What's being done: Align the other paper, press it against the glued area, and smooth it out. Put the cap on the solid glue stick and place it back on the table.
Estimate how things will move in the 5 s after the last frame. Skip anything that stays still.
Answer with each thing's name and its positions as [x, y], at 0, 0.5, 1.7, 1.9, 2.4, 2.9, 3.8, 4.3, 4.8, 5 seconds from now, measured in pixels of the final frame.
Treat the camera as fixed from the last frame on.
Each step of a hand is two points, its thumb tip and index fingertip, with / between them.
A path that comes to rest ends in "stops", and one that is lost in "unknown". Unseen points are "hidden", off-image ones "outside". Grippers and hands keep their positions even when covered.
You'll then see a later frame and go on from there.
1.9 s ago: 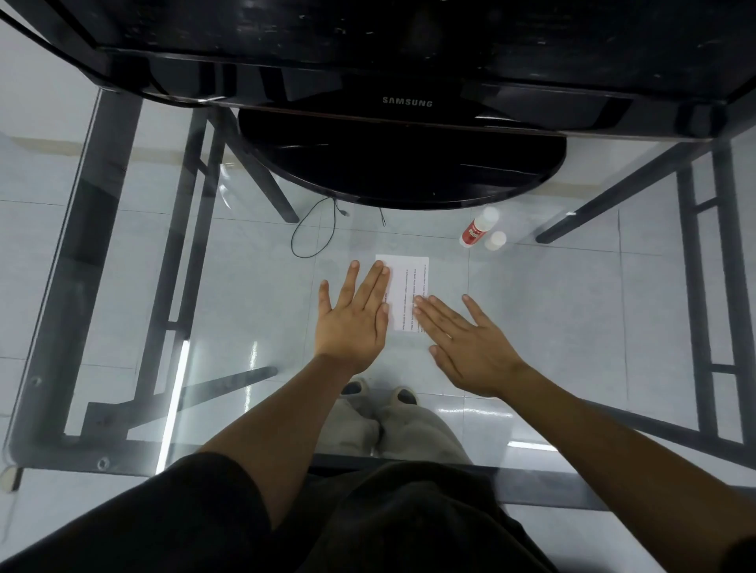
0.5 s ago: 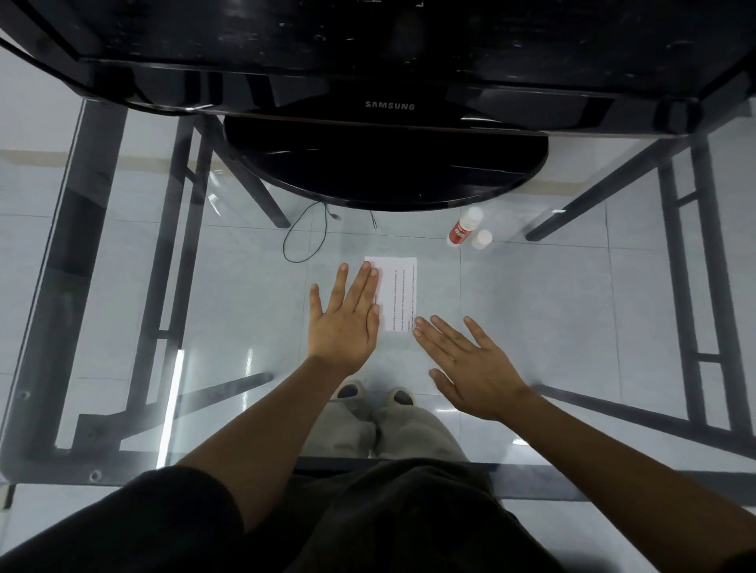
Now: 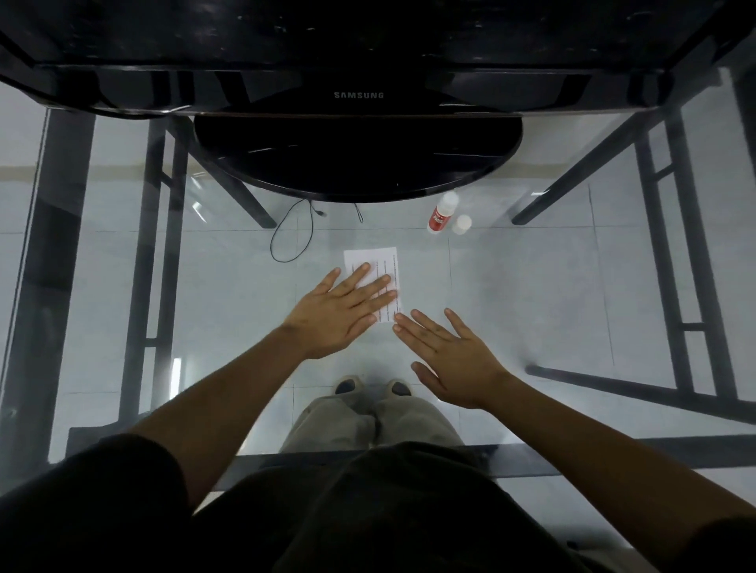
red and white glue stick: [442, 214] [442, 214] [442, 214] [442, 214] [442, 214] [442, 214] [442, 214] [442, 214] [436, 204] [425, 191]
left hand: [372, 318]/[391, 285] [377, 322]/[400, 294] [379, 286]/[403, 258] [383, 276]/[403, 246] [373, 277]/[363, 237] [372, 290]/[362, 249] [357, 265]/[343, 230] [445, 230]/[422, 191] [443, 213]/[426, 200] [428, 203]/[417, 191]
right hand: [409, 363]/[397, 323] [408, 364]/[397, 324] [406, 357]/[398, 322] [406, 356]/[398, 321] [408, 353]/[397, 318] [389, 294]/[394, 256] [416, 284]/[432, 246] [460, 284]/[485, 254] [460, 281]/[486, 251] [468, 247]/[490, 225]

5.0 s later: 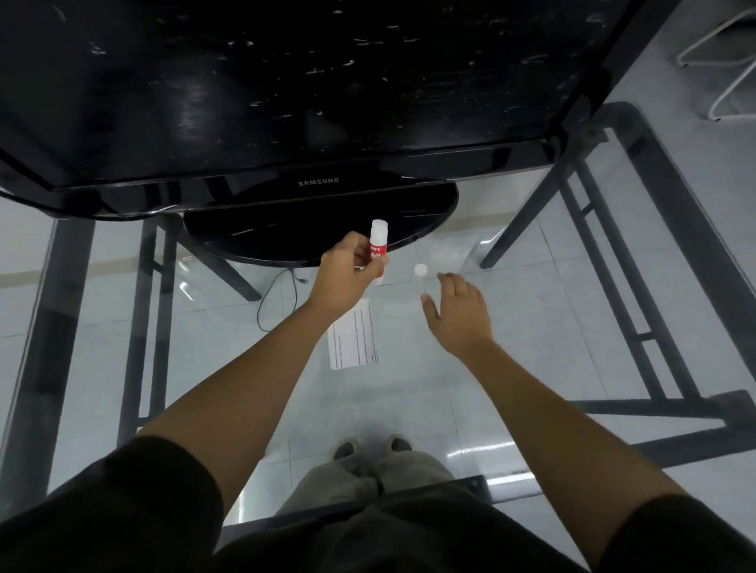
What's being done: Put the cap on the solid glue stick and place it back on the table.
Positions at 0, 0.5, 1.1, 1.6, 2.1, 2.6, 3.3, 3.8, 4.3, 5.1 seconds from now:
red and white glue stick: [378, 248] [336, 231] [345, 228] [343, 225] [341, 227] [314, 224] [309, 218] [314, 230] [342, 223] [352, 252]
left hand: [382, 257]/[372, 249] [340, 249]/[321, 251] [337, 259]/[321, 250] [304, 233]/[326, 242] [306, 237]/[341, 272] [290, 234]/[313, 281] [286, 236]/[296, 240] [275, 229]/[310, 285] [342, 259]/[314, 229] [354, 279]/[331, 256]
right hand: [424, 289]/[440, 269] [349, 222]/[347, 222] [360, 205]/[354, 212] [363, 196]/[352, 201] [359, 198]/[351, 198] [340, 190]/[330, 190] [341, 192]/[331, 191] [341, 199]/[333, 197] [397, 199]/[385, 190] [416, 263]/[410, 246]

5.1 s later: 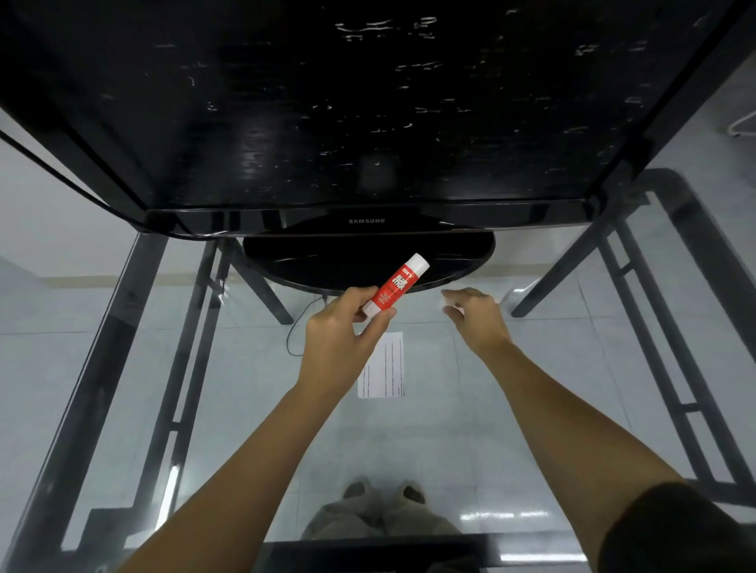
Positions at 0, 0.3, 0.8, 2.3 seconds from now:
red and white glue stick: [396, 286] [394, 280] [382, 279] [420, 317]
small white glue cap: [448, 302] [430, 254] [412, 253] [424, 309]
left hand: [395, 310]/[376, 288] [393, 306]/[375, 281] [378, 311]/[359, 280] [337, 351]/[321, 323]
right hand: [451, 303]/[446, 287] [431, 261]/[425, 237] [422, 253]/[414, 228] [417, 321]/[420, 310]

